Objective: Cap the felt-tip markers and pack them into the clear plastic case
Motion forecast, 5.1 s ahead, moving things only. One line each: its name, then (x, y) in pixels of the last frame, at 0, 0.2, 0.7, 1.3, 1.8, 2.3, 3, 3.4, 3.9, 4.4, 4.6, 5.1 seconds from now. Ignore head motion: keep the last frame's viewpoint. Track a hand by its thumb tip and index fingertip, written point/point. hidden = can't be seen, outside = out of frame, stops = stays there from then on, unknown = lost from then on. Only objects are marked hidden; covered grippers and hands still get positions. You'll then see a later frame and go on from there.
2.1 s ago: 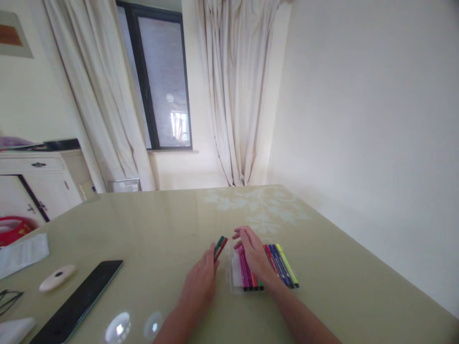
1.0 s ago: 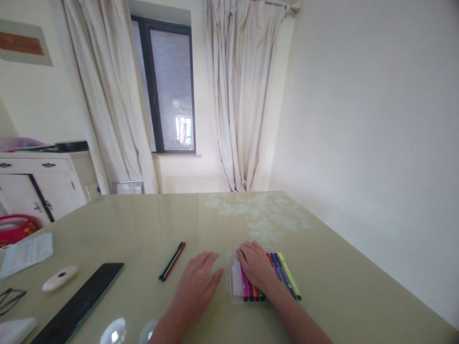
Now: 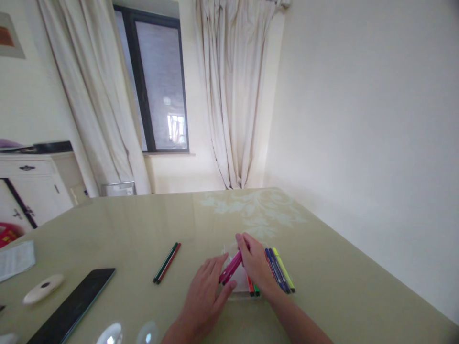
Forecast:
pink and magenta marker pair: (232, 268) (220, 254) (183, 253) (175, 263) stops
orange marker: (251, 285) (251, 285) (251, 285) (250, 275) (232, 263) (198, 252) (182, 258) (175, 266) stops
bright green marker: (257, 289) (257, 289) (257, 289) (255, 280) (232, 272) (200, 258) (185, 260) (180, 260) stops
light blue marker: hidden hidden (262, 281) (262, 281) (262, 281) (262, 281) (262, 281) (262, 281) (263, 272) (224, 261) (202, 256) (192, 253)
black marker: hidden hidden hidden hidden hidden (266, 281) (266, 281) (266, 281) (266, 276) (225, 265) (203, 260) (193, 256)
left hand: (233, 281)/(230, 257) (213, 265)/(217, 257) (178, 260)/(184, 247) (238, 298)/(239, 280) (234, 282)/(230, 255) (188, 265)/(197, 252) (184, 261)/(168, 250) (233, 293)/(232, 263) (235, 297)/(236, 274) (216, 271)/(219, 253) (193, 266)/(198, 253) (182, 264)/(189, 254)
right hand: (237, 234)/(240, 250) (231, 240)/(227, 247) (240, 244)/(242, 252) (240, 239)/(244, 247) (232, 239)/(237, 255) (251, 239)/(252, 248) (248, 240)/(251, 248) (245, 240)/(250, 248) (251, 230)/(261, 245) (228, 241)/(227, 254) (257, 226)/(254, 238) (253, 236)/(255, 246)

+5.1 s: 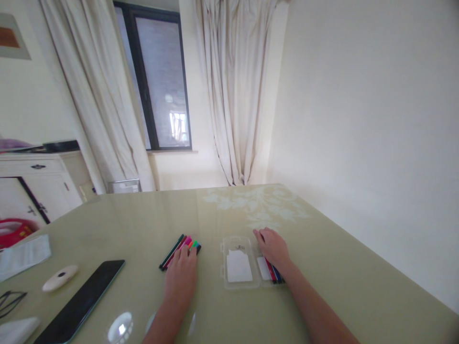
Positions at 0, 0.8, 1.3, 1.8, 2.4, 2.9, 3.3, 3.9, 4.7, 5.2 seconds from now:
light blue marker: (196, 246) (188, 255) stops
black marker: (198, 249) (186, 260) stops
red marker: (270, 269) (271, 267) (259, 257) (223, 252) (202, 250) (197, 253) (195, 253) (194, 249) (181, 261) (181, 261)
dark blue marker: (276, 273) (277, 271) (261, 259) (221, 250) (205, 256) (199, 255) (195, 257) (194, 251) (177, 267) (177, 267)
left hand: (188, 257)/(194, 248) (238, 289)/(242, 272) (237, 280)/(235, 255) (212, 260)/(216, 252) (201, 258)/(200, 251) (196, 262)/(183, 246) (199, 255)/(185, 241) (197, 247)/(178, 234) (223, 256)/(217, 236) (248, 294)/(249, 268)
right hand: (256, 231)/(259, 241) (254, 227)/(263, 238) (258, 219)/(266, 235) (252, 224)/(251, 237) (262, 231)/(265, 241) (263, 232)/(266, 242) (261, 233)/(265, 242) (261, 233)/(264, 242) (261, 232)/(264, 242) (258, 229)/(263, 241)

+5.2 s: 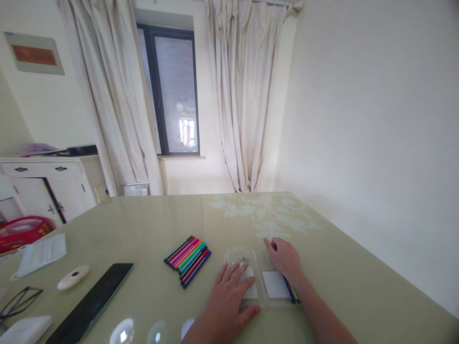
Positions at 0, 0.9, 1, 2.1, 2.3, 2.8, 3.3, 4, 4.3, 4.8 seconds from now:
clear plastic case: (260, 277) (260, 277) (260, 277) (274, 274) (279, 267) (287, 268) (299, 266) stops
dark purple marker: (289, 290) (251, 277) (243, 273) (216, 261) (212, 256) (209, 257) (204, 263) stops
neon yellow marker: (294, 293) (257, 282) (244, 279) (217, 265) (213, 263) (211, 262) (210, 262) (229, 268) stops
left hand: (256, 309)/(257, 280) (253, 294)/(249, 265) (246, 284)/(246, 268) (208, 268)/(209, 260) (207, 267)/(206, 258) (206, 263)/(202, 252) (203, 264)/(202, 263) (227, 272)/(231, 269) stops
right hand: (267, 239)/(272, 252) (258, 233)/(262, 250) (247, 240)/(252, 257) (266, 252)/(259, 250) (273, 249)/(266, 246) (279, 248)/(271, 244) (290, 245)/(284, 241) (235, 266)/(232, 267) (233, 265)/(229, 266) (232, 267)/(226, 265)

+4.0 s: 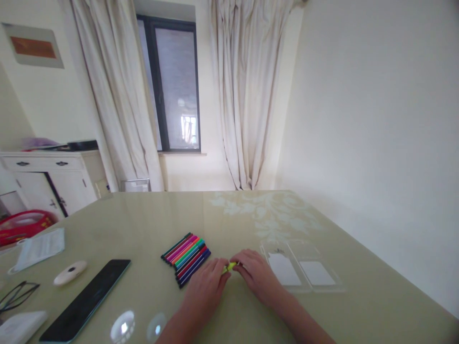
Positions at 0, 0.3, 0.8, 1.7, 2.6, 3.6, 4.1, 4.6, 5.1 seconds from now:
dark purple marker: (195, 269) (195, 269) (195, 269) (195, 269) (195, 269) (195, 269) (195, 269) (195, 269) (207, 260)
neon yellow marker: (228, 268) (230, 268) (228, 270) (225, 269) (223, 270) (225, 275) (225, 288) (226, 282) (227, 289)
neon yellow marker cap: hidden hidden hidden hidden (233, 261) (251, 245) (250, 248) stops
left hand: (225, 271)/(229, 269) (227, 269)/(231, 269) (228, 272)/(231, 270) (225, 269)/(228, 267) (227, 268)/(229, 264) (228, 274)/(232, 271) (228, 286)/(229, 286) (227, 280)/(227, 283) (201, 264)/(202, 263)
right hand: (234, 266)/(230, 267) (231, 264)/(227, 266) (230, 267)/(224, 265) (234, 261)/(229, 260) (236, 258)/(234, 258) (252, 246)/(251, 245) (256, 247)/(253, 247) (258, 248)/(251, 244) (254, 252)/(246, 248)

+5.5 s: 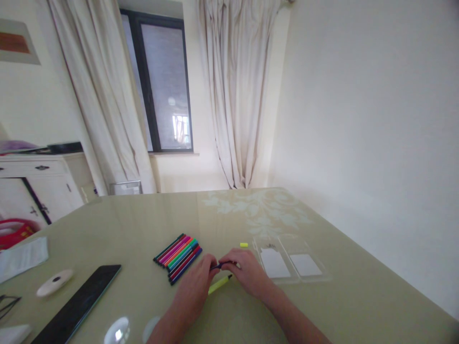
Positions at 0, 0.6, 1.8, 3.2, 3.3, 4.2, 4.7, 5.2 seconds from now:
red marker: (184, 264) (184, 264) (184, 264) (184, 264) (184, 264) (208, 262) (203, 265) (210, 278)
dark blue marker: (186, 267) (186, 267) (207, 263) (208, 279) (208, 278) (207, 283) stops
dark purple marker: (216, 266) (215, 269) (210, 285) stops
dark blue marker cap: hidden hidden (217, 257) (247, 255) stops
red marker cap: hidden hidden hidden hidden hidden (220, 258) (249, 246) (245, 258)
left hand: (214, 267)/(216, 269) (217, 267)/(216, 272) (208, 263)/(209, 266) (217, 287)/(215, 278) (217, 287)/(214, 277) (211, 263)/(213, 266) (203, 263)/(203, 269) (219, 285)/(213, 280)
right hand: (223, 261)/(217, 266) (244, 250)/(241, 252) (235, 252)/(233, 246) (252, 256)/(248, 254) (250, 255)/(246, 249) (223, 262)/(218, 256) (249, 247)/(246, 246) (249, 258)/(248, 258)

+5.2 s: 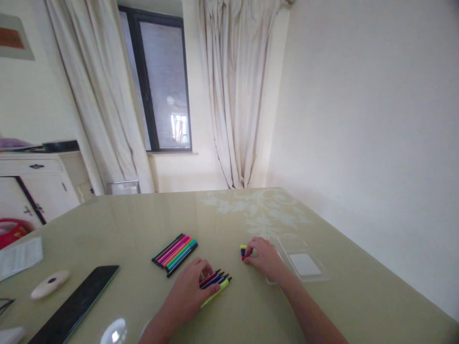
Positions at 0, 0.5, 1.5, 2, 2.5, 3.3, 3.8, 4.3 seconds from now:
bright green marker: (180, 254) (180, 254) (180, 254) (180, 254) (180, 254) (180, 254) (184, 248) (202, 255)
light blue marker: (182, 256) (182, 256) (182, 256) (190, 251) (211, 260) (196, 267) (189, 277) hidden
black marker: (183, 260) (189, 253) (199, 267) (198, 279) stops
light blue marker cap: hidden hidden hidden hidden (227, 256) (246, 265) (244, 261) (243, 259)
left hand: (218, 285)/(212, 280) (182, 261)/(184, 262) (196, 266)/(196, 271) (182, 258)/(183, 256) (207, 261)/(208, 263) (196, 265)/(195, 269) (178, 258)/(178, 260) (202, 258)/(203, 261)
right hand: (248, 258)/(247, 258) (242, 255)/(242, 256) (247, 264)/(244, 262) (247, 260)/(245, 260) (225, 257)/(222, 253) (247, 268)/(245, 264) (249, 263)/(245, 261) (226, 259)/(224, 246)

